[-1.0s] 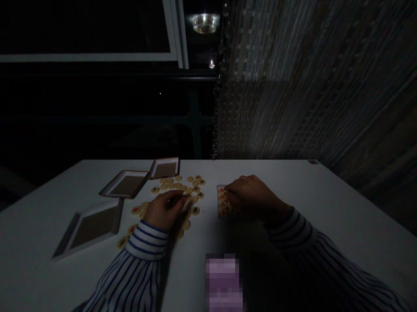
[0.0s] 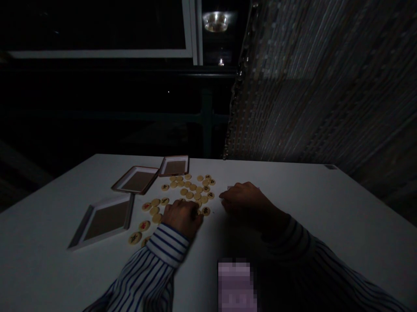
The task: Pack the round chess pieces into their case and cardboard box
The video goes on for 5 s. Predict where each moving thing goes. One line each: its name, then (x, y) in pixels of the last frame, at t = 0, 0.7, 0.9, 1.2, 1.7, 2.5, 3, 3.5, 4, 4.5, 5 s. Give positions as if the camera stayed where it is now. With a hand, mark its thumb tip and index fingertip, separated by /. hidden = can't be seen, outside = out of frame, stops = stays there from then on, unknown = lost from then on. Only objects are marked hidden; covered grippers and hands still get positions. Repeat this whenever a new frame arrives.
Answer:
round wooden chess piece with dark character: hidden (202, 205) (202, 203) (205, 202) (221, 196) (227, 206) (228, 203) hidden hidden hidden hidden
left hand: (200, 214)/(198, 209) (202, 207)/(201, 196) (203, 206)/(201, 194) (207, 205)/(204, 193) (223, 200)/(221, 186) (230, 208)/(224, 194) (232, 213)/(227, 198) (231, 213)/(230, 200) (233, 215)/(230, 201) (231, 210)/(233, 207) (233, 209)/(236, 208)
right hand: (225, 203)/(220, 198) (229, 199)/(225, 194) (230, 197)/(225, 193) (233, 195)/(228, 190) (239, 191)/(235, 188) (240, 203)/(240, 202) (240, 213)/(240, 209) (238, 213)/(237, 209) (242, 209)/(240, 207) (241, 208)/(238, 209) (241, 211)/(237, 210)

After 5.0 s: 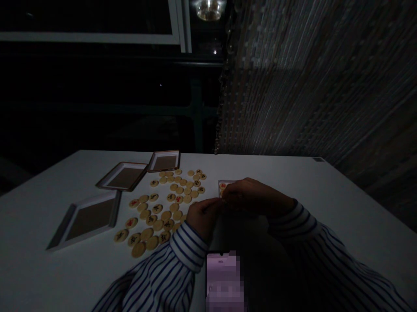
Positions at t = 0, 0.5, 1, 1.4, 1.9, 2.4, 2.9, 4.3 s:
left hand: (222, 203)/(226, 201) (219, 202)/(221, 201) (218, 198)/(217, 197) (220, 199)/(218, 198) (220, 199)/(220, 198) (218, 197)/(216, 198) (217, 198)/(217, 198) (217, 210)/(219, 201)
right hand: (230, 204)/(226, 203) (228, 199)/(225, 198) (228, 198)/(223, 195) (228, 195)/(222, 194) (227, 194)/(221, 195) (223, 206)/(217, 193) (224, 205)/(220, 195) (228, 208)/(229, 207)

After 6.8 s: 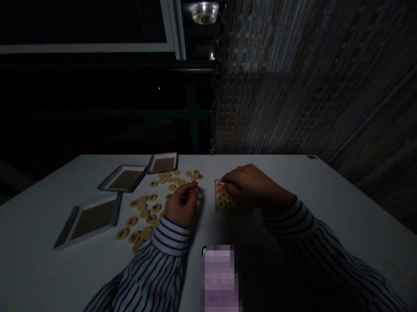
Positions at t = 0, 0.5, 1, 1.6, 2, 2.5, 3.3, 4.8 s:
round wooden chess piece with dark character: hidden hidden (161, 234) (163, 233) (163, 233) (163, 231) (175, 211) (207, 191)
left hand: (198, 190)/(197, 186) (172, 191)/(170, 188) (154, 227)/(154, 218) (164, 238)/(161, 227) (165, 237)/(162, 228) (163, 236)/(163, 224) (176, 215)/(175, 203) (212, 196)/(207, 188)
right hand: (227, 184)/(222, 183) (222, 188)/(217, 186) (205, 202)/(201, 199) (183, 219)/(185, 219) (185, 220)/(187, 220) (189, 218)/(186, 216) (207, 195)/(202, 189) (215, 187)/(210, 183)

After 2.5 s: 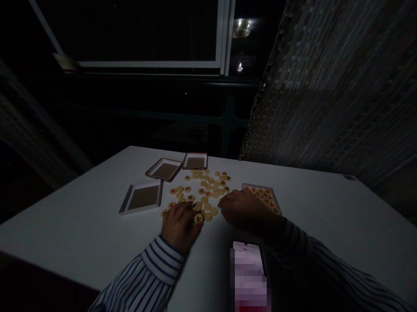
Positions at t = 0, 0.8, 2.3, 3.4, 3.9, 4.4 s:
round wooden chess piece with dark character: (199, 218) (214, 203) (241, 192) (242, 192) (244, 191) (248, 189)
left hand: (198, 223)/(197, 213) (214, 206)/(212, 196) (246, 196)/(240, 189) (242, 191)/(239, 190) (242, 191)/(240, 190) (241, 195)/(240, 191)
right hand: (225, 211)/(221, 209) (243, 194)/(236, 188) (249, 189)/(243, 185) (248, 191)/(241, 189) (244, 195)/(241, 191) (249, 192)/(245, 186)

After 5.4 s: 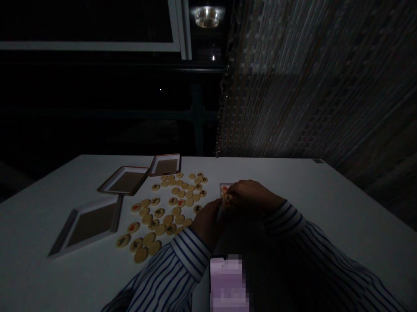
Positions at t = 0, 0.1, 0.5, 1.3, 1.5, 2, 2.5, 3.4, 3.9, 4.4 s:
right hand: (231, 200)/(232, 198) (231, 201)/(232, 198) (231, 202)/(234, 201) (229, 202)/(231, 203) (229, 202)/(231, 204) (230, 202)/(233, 204) (231, 205)/(227, 203) (230, 204)/(228, 204) (230, 205)/(227, 203) (235, 190)/(229, 188)

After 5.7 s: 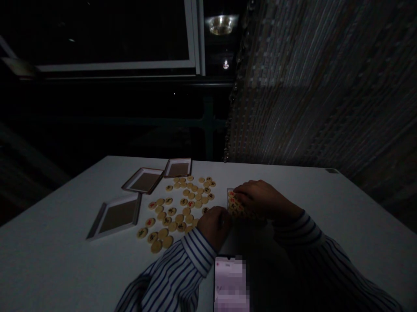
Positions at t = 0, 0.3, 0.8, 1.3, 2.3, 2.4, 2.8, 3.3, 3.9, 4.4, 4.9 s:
round wooden chess piece with dark character: hidden hidden hidden hidden hidden hidden hidden hidden (183, 196) (192, 196) (210, 197)
round wooden chess piece: hidden hidden hidden hidden hidden hidden hidden hidden (197, 189) (206, 187) hidden
left hand: (227, 218)/(228, 217) (229, 220)/(229, 219) (241, 222)/(244, 219) (231, 241)/(236, 236) (175, 211)/(177, 202) (177, 209)/(179, 200) (181, 205)/(184, 201) (183, 202)/(185, 196) (182, 199)/(186, 192) (193, 198)/(196, 190) (212, 200)/(213, 192)
right hand: (239, 195)/(233, 192) (237, 198)/(232, 196) (241, 200)/(238, 199) (239, 203)/(238, 202) (205, 203)/(202, 203) (201, 201)/(199, 201) (195, 199)/(192, 197) (195, 197)/(192, 196) (200, 192)/(197, 192) (211, 188)/(206, 187) (229, 189)/(222, 186)

